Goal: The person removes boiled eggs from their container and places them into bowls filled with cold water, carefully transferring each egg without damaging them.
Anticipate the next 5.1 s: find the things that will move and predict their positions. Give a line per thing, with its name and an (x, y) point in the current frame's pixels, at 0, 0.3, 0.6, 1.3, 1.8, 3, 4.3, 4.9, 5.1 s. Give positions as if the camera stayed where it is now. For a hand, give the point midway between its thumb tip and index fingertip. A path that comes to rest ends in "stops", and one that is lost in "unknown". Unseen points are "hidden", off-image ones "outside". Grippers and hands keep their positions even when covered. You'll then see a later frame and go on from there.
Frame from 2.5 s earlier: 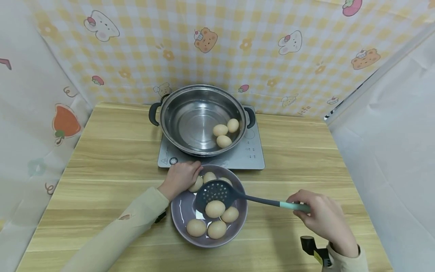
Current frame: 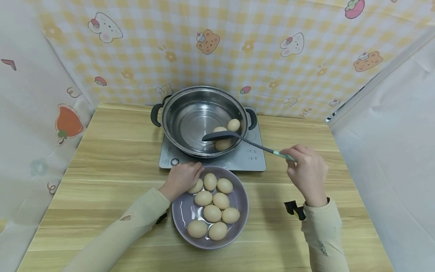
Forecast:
gray slotted spoon with mint-banded handle: (249, 142) (250, 144) (246, 147) (238, 147) (237, 149) (257, 179) (238, 203) (242, 191) (251, 170)
light brown egg: (223, 144) (223, 144) (219, 147) (211, 147) (208, 145) (219, 177) (209, 221) stops
right hand: (287, 154) (285, 155) (279, 159) (270, 161) (267, 164) (301, 199) (277, 211) (285, 203) (292, 188)

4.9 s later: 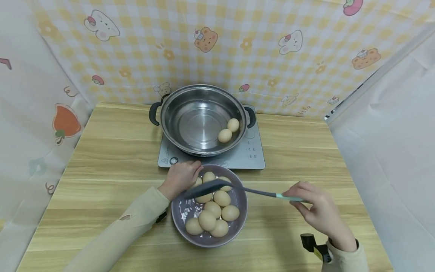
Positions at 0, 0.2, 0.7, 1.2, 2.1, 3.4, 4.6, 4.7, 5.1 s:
gray slotted spoon with mint-banded handle: (241, 189) (250, 168) (257, 130) (251, 137) (239, 146) (230, 148) (249, 171) (249, 175) (241, 186)
light brown egg: (225, 135) (225, 135) (225, 135) (223, 139) (205, 148) (195, 142) (209, 169) (208, 174) (202, 191)
left hand: (197, 169) (194, 172) (196, 170) (196, 170) (197, 169) (197, 170) (190, 174) stops
right hand: (284, 201) (291, 186) (293, 151) (284, 151) (271, 159) (258, 161) (289, 188) (291, 192) (282, 201)

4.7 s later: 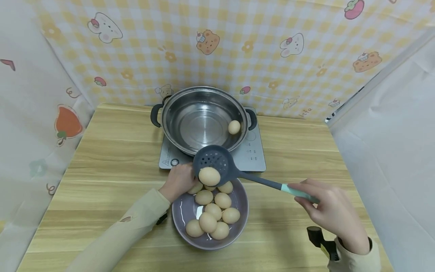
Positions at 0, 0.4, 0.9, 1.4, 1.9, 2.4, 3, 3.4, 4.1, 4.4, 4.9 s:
gray slotted spoon with mint-banded handle: (250, 177) (242, 188) (235, 192) (233, 193) (237, 186) (258, 126) (252, 122) (253, 132) (241, 145) (238, 146) (234, 147)
light brown egg: (209, 176) (203, 193) (199, 204) (197, 211) (186, 203) stops
light brown egg: (234, 127) (234, 127) (234, 127) (234, 127) (234, 127) (234, 127) (234, 127) (230, 138) (212, 149) (208, 148) (200, 146)
left hand: (190, 177) (193, 176) (197, 172) stops
right hand: (292, 194) (283, 203) (276, 203) (273, 201) (280, 194) (295, 149) (286, 131) (287, 139) (279, 154) (273, 157) (267, 159)

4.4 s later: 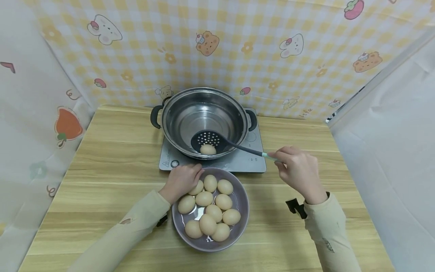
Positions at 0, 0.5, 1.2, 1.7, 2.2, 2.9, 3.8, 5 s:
gray slotted spoon with mint-banded handle: (238, 147) (234, 148) (234, 149) (247, 150) (266, 171) (271, 188) (271, 186) (284, 142)
light brown egg: (208, 150) (200, 147) (200, 141) (212, 140) (227, 166) (232, 193) (236, 202) (236, 202)
right hand: (273, 158) (267, 160) (268, 161) (283, 165) (308, 190) (313, 206) (315, 201) (290, 166)

